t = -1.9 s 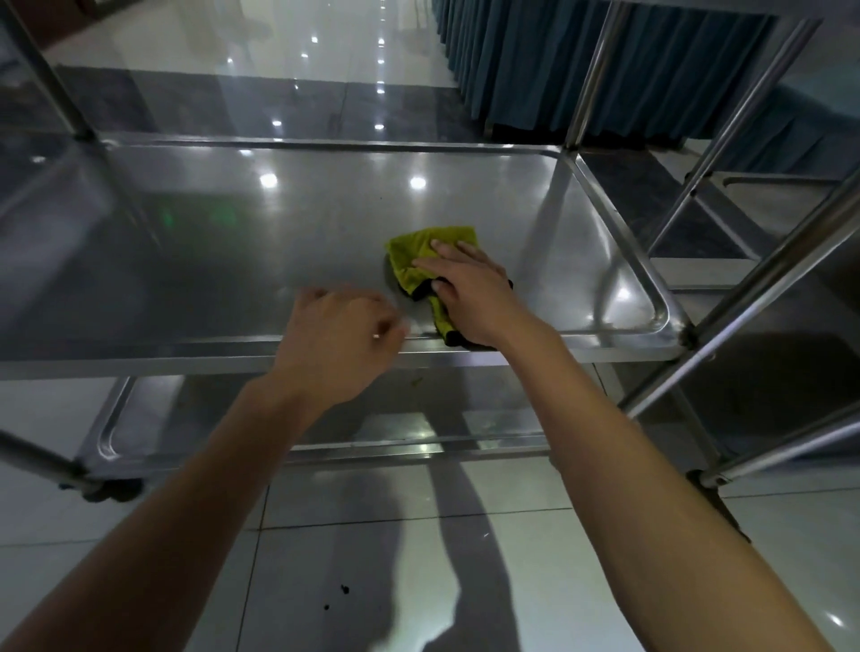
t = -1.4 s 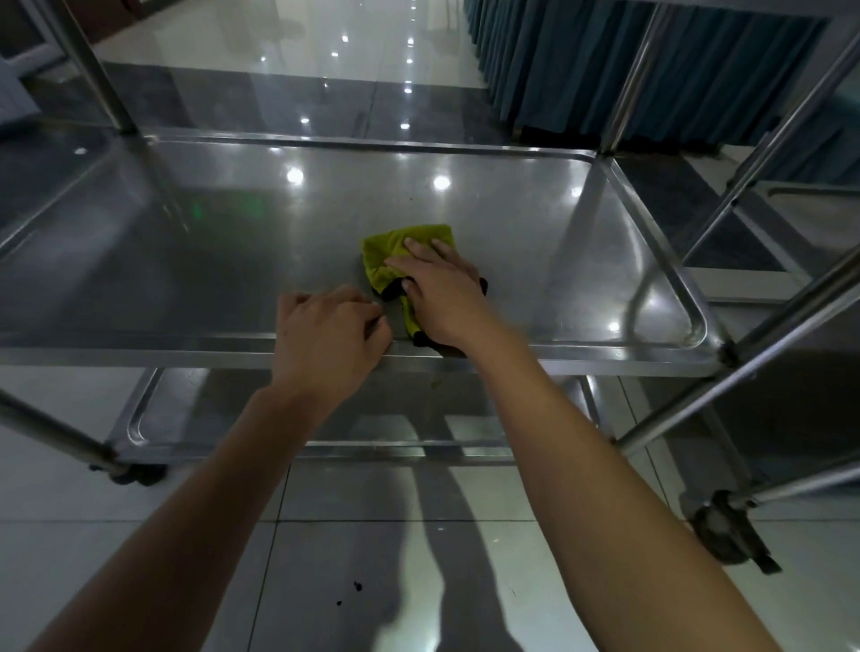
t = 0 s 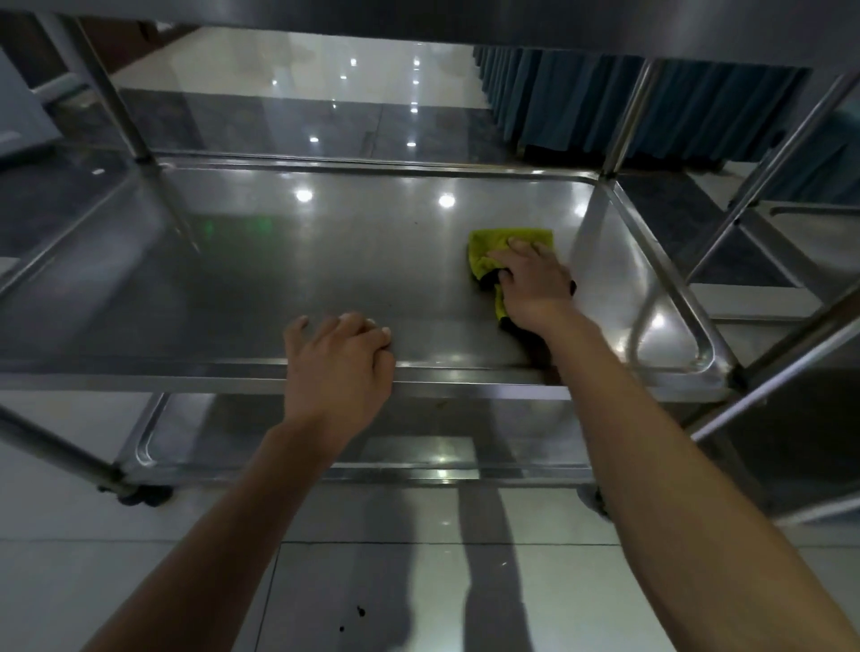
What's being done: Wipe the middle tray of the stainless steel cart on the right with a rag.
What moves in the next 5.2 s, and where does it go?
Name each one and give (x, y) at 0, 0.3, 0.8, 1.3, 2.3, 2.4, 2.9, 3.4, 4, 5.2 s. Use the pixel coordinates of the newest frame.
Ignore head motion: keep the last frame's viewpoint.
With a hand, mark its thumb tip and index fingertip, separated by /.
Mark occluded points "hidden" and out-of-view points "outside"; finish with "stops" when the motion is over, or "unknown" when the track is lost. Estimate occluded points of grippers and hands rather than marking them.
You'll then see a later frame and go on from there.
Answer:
yellow-green rag with black trim: (511, 262) (362, 260) (530, 245) (606, 237) (460, 274) (502, 284) (475, 329) (409, 333) (360, 313) (348, 462)
left hand: (375, 350)/(384, 349) (371, 351)/(379, 350) (382, 351)/(387, 352) (391, 350)/(397, 356) (388, 347)/(394, 352) (389, 348)/(394, 351) (389, 350)/(388, 349) (347, 371)/(335, 382) (351, 375)/(334, 372) (265, 492)/(272, 451)
right hand: (503, 269)/(489, 251) (361, 276)/(337, 260) (530, 257)/(516, 242) (597, 246)/(593, 233) (458, 291)/(443, 272) (499, 302)/(484, 280) (473, 349)/(459, 321) (407, 352)/(390, 325) (373, 334)/(345, 315) (378, 487)/(344, 459)

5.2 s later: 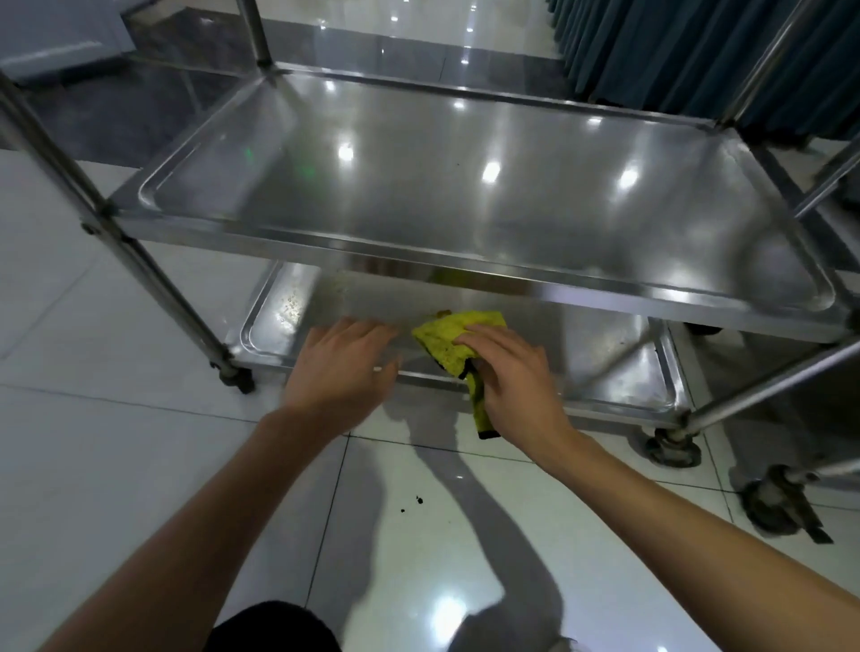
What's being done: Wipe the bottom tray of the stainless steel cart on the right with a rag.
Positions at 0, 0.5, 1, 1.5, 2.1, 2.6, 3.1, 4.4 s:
yellow-green rag with black trim: (462, 345) (402, 375) (386, 366) (315, 350) (261, 335) (265, 338) (264, 333) (340, 343)
left hand: (394, 358)/(396, 328) (332, 394)/(330, 368) (319, 397)/(312, 380) (278, 409)/(281, 378) (246, 377)/(247, 371) (239, 374)/(245, 368) (237, 374)/(245, 364) (270, 385)/(266, 371)
right hand: (487, 370)/(460, 341) (419, 383)/(398, 366) (398, 372)/(381, 360) (328, 351)/(314, 336) (266, 334)/(264, 322) (261, 355)/(261, 331) (255, 347)/(254, 329) (344, 361)/(334, 342)

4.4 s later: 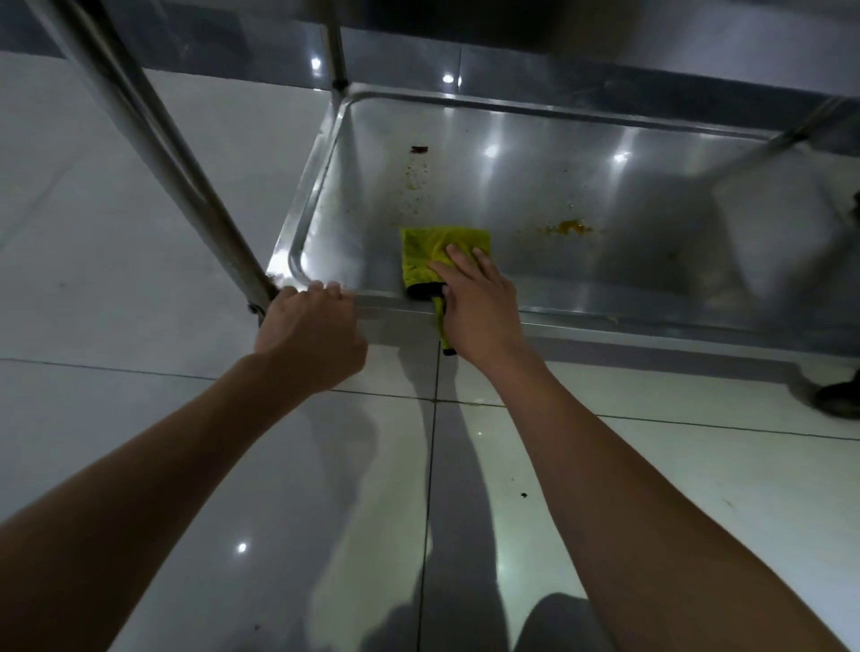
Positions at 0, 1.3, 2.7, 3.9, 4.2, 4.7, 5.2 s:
yellow-green rag with black trim: (442, 262) (387, 243) (476, 219) (620, 226) (561, 208) (450, 183) (319, 173)
left hand: (352, 324)/(340, 305) (343, 348)/(343, 300) (338, 335)/(345, 301) (350, 331)/(351, 303) (361, 317)/(357, 301) (356, 264)/(356, 256) (342, 262)/(346, 253)
right hand: (450, 288)/(431, 260) (378, 280)/(361, 243) (461, 251)/(457, 214) (609, 248)/(605, 221) (547, 231)/(542, 208) (435, 203)/(429, 184) (324, 203)/(305, 172)

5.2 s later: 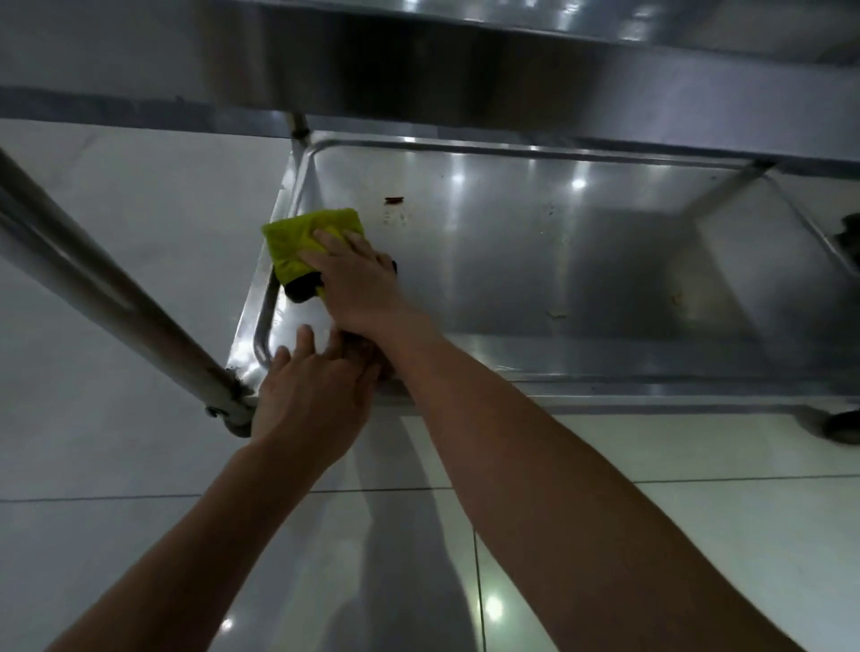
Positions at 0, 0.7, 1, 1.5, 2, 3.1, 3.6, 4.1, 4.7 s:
yellow-green rag with black trim: (317, 250) (631, 252) (524, 235) (337, 240) (572, 264) (616, 361) (631, 377) (646, 366) (684, 346)
left hand: (363, 363)/(359, 342) (385, 366)/(373, 359) (384, 371)/(373, 354) (376, 366)/(366, 343) (387, 369)/(376, 344) (474, 409)/(457, 416) (551, 443)/(537, 399) (576, 406)/(573, 386) (650, 423)/(634, 388)
right hand: (325, 283)/(300, 249) (624, 272)/(616, 245) (512, 256)/(501, 230) (344, 269)/(319, 242) (566, 287)/(552, 261) (625, 388)/(598, 361) (636, 400)/(611, 373) (656, 393)/(634, 364) (697, 370)/(674, 346)

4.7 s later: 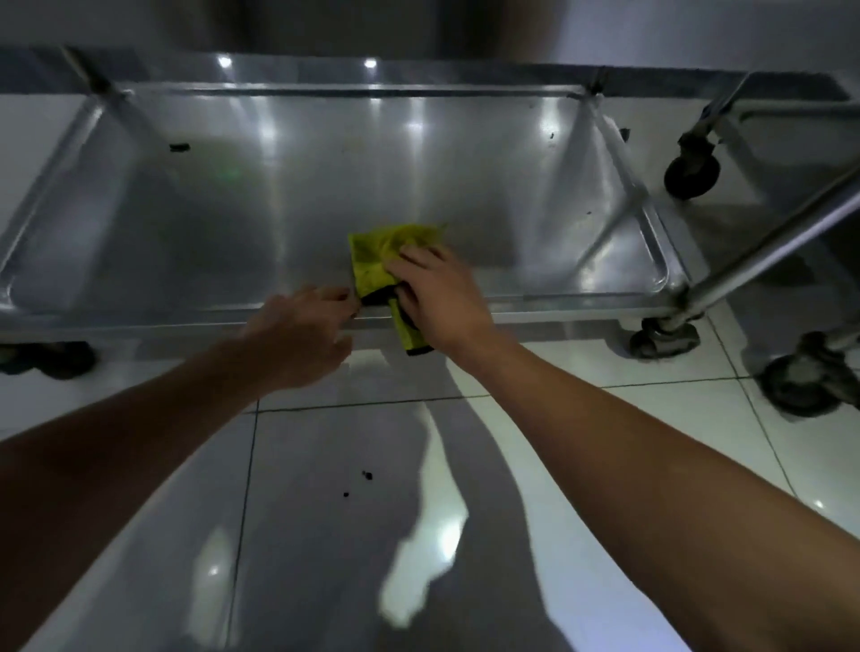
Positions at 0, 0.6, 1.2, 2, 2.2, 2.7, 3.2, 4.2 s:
yellow-green rag with black trim: (394, 266) (409, 263) (508, 258) (626, 237) (562, 227) (371, 218) (570, 203) (353, 193)
left hand: (350, 338)/(353, 310) (403, 334)/(376, 308) (432, 334)/(401, 307) (423, 317)/(406, 311) (422, 316)/(404, 308) (412, 323)/(399, 306) (416, 329)/(401, 313) (414, 328)/(399, 321)
right hand: (402, 287)/(391, 268) (419, 292)/(406, 266) (525, 288)/(504, 263) (623, 266)/(609, 239) (550, 259)/(536, 231) (380, 243)/(349, 226) (569, 230)/(551, 205) (355, 219)/(331, 204)

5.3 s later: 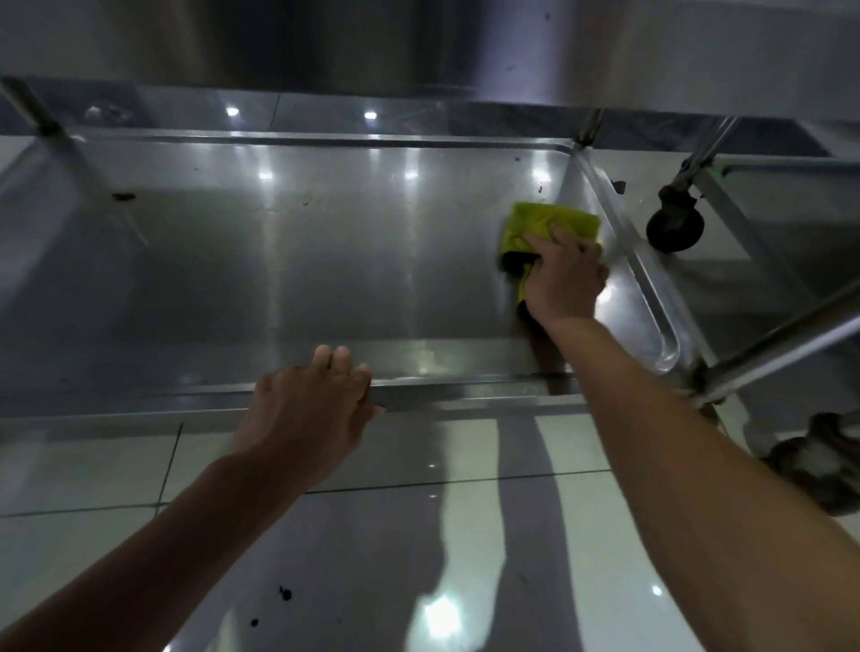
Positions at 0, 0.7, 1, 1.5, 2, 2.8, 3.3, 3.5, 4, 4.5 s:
yellow-green rag with black trim: (547, 238) (562, 304) (628, 322) (383, 344) (644, 345) (644, 339) (632, 265) (588, 276) (489, 343) (225, 364)
left hand: (379, 413)/(360, 386) (379, 410)/(358, 378) (380, 420)/(349, 397) (380, 410)/(344, 389) (376, 415)/(341, 401) (340, 424)/(338, 408) (358, 397)/(356, 371) (357, 395)/(353, 375) (367, 407)/(351, 395) (122, 452)/(123, 409)
right hand: (542, 265)/(524, 237) (574, 342)/(550, 309) (625, 350)/(602, 322) (369, 401)/(360, 363) (655, 387)/(628, 344) (651, 380)/(629, 337) (616, 297)/(604, 269) (575, 303)/(563, 272) (487, 374)/(473, 344) (254, 395)/(224, 363)

